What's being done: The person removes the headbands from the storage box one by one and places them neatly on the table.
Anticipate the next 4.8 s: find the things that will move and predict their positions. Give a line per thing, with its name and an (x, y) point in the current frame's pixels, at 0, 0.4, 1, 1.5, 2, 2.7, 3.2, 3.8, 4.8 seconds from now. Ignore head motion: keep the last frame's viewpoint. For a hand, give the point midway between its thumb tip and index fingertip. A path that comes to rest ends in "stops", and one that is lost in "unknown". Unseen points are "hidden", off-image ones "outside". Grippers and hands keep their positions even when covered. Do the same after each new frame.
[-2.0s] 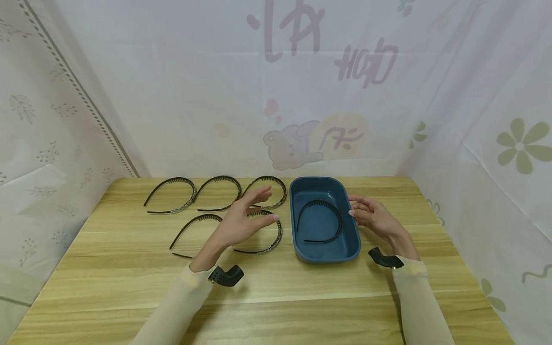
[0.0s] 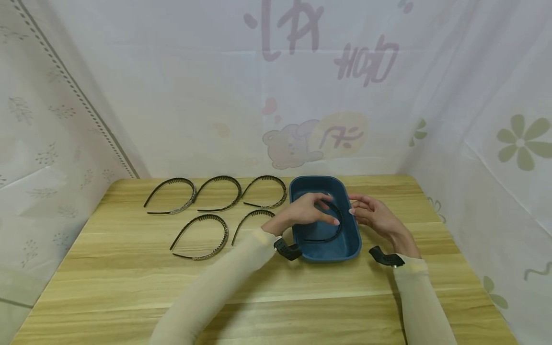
black toothed headband: (321, 221) (321, 221) (320, 220) (320, 218) (320, 217) (325, 214) (326, 209) (324, 199) (298, 191)
left hand: (330, 211) (336, 225) (334, 233) (330, 234) (328, 234) (333, 229) (335, 223) (334, 217) (307, 213)

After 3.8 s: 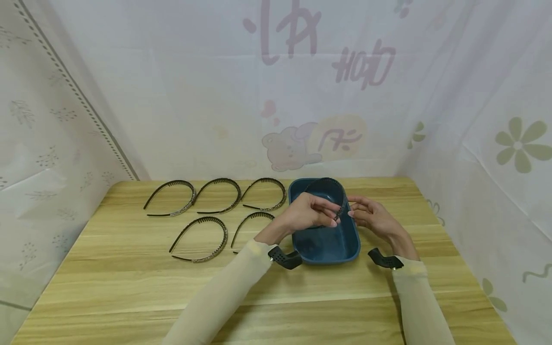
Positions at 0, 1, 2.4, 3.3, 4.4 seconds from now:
black toothed headband: (323, 200) (297, 193) (215, 198) (152, 222) (139, 247)
left hand: (333, 218) (306, 214) (226, 211) (166, 227) (154, 246)

